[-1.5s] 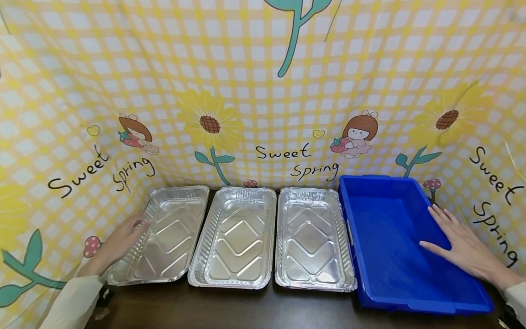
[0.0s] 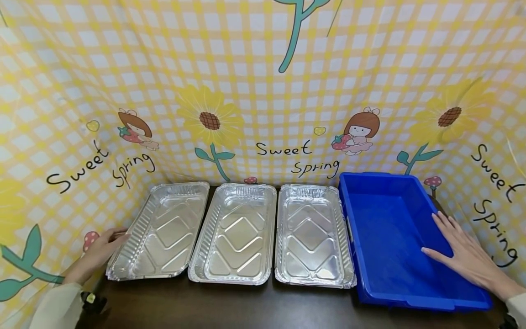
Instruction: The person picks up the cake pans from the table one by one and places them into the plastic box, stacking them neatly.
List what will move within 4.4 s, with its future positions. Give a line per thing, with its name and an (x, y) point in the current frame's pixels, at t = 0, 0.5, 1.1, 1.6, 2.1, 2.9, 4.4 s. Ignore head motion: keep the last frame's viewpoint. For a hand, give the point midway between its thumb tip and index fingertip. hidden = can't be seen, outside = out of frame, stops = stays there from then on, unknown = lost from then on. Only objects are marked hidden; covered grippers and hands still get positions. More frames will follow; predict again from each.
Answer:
aluminum foil cake pan: (165, 231) (165, 231) (165, 231) (165, 230) (164, 228) (166, 223) (219, 219)
left hand: (121, 228) (123, 228) (125, 231) (128, 230) (125, 228) (126, 224) (175, 213)

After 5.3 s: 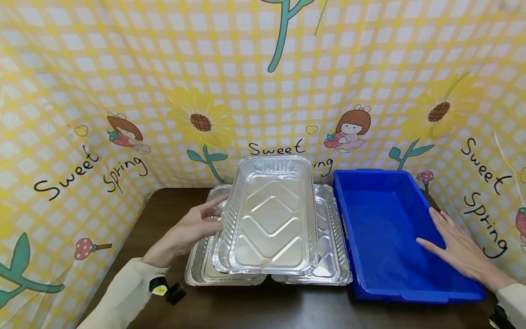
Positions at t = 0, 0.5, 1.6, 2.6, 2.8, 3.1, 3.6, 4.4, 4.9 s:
aluminum foil cake pan: (270, 217) (295, 220) (341, 216) (375, 221) (382, 223) (387, 227) (394, 229) (396, 233) (395, 234)
left hand: (220, 209) (245, 209) (291, 201) (327, 205) (333, 208) (339, 211) (351, 215) (356, 221) (367, 228)

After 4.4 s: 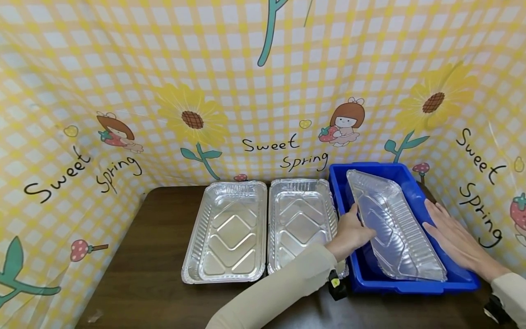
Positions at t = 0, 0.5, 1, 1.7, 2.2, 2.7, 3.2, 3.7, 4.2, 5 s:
left hand: (352, 215) (362, 223) (363, 224) (350, 222) (334, 224) (310, 220) (279, 218) (246, 220) (213, 219) (184, 221)

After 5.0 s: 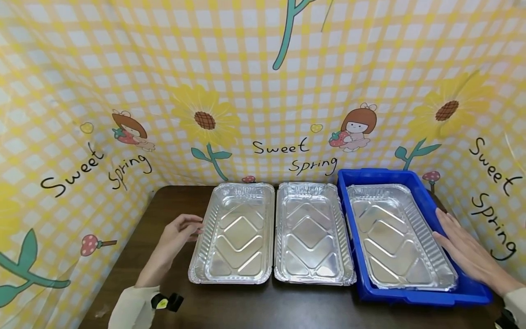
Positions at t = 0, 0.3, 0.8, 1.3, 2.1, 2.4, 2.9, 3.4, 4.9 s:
left hand: (193, 220) (190, 223) (186, 225) (187, 229) (192, 230) stops

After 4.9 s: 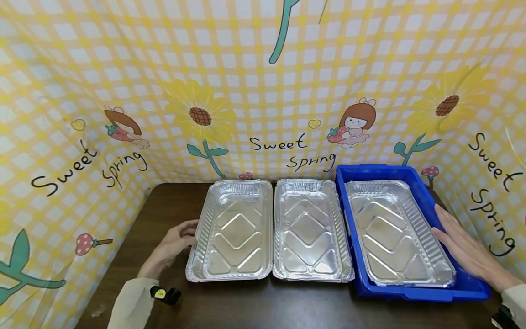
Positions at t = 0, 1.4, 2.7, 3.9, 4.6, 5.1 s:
aluminum foil cake pan: (234, 231) (241, 224) (268, 219) (309, 221) (333, 219) (345, 217)
left hand: (191, 229) (195, 222) (220, 213) (258, 210) (281, 204) (295, 201)

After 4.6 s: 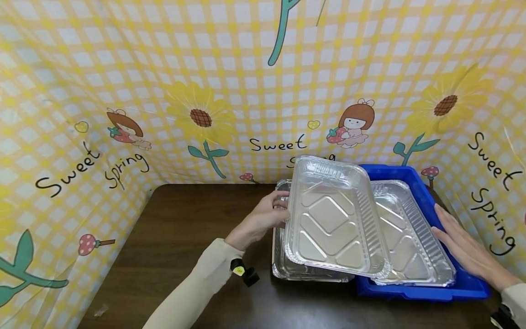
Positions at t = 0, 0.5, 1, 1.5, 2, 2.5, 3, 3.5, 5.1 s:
aluminum foil cake pan: (333, 218) (345, 217) (356, 217) (366, 217) (382, 222) (391, 224) (395, 226) (403, 228) (398, 229)
left hand: (281, 204) (294, 201) (307, 200) (319, 199) (333, 203) (340, 206) (346, 209) (354, 214) (369, 224)

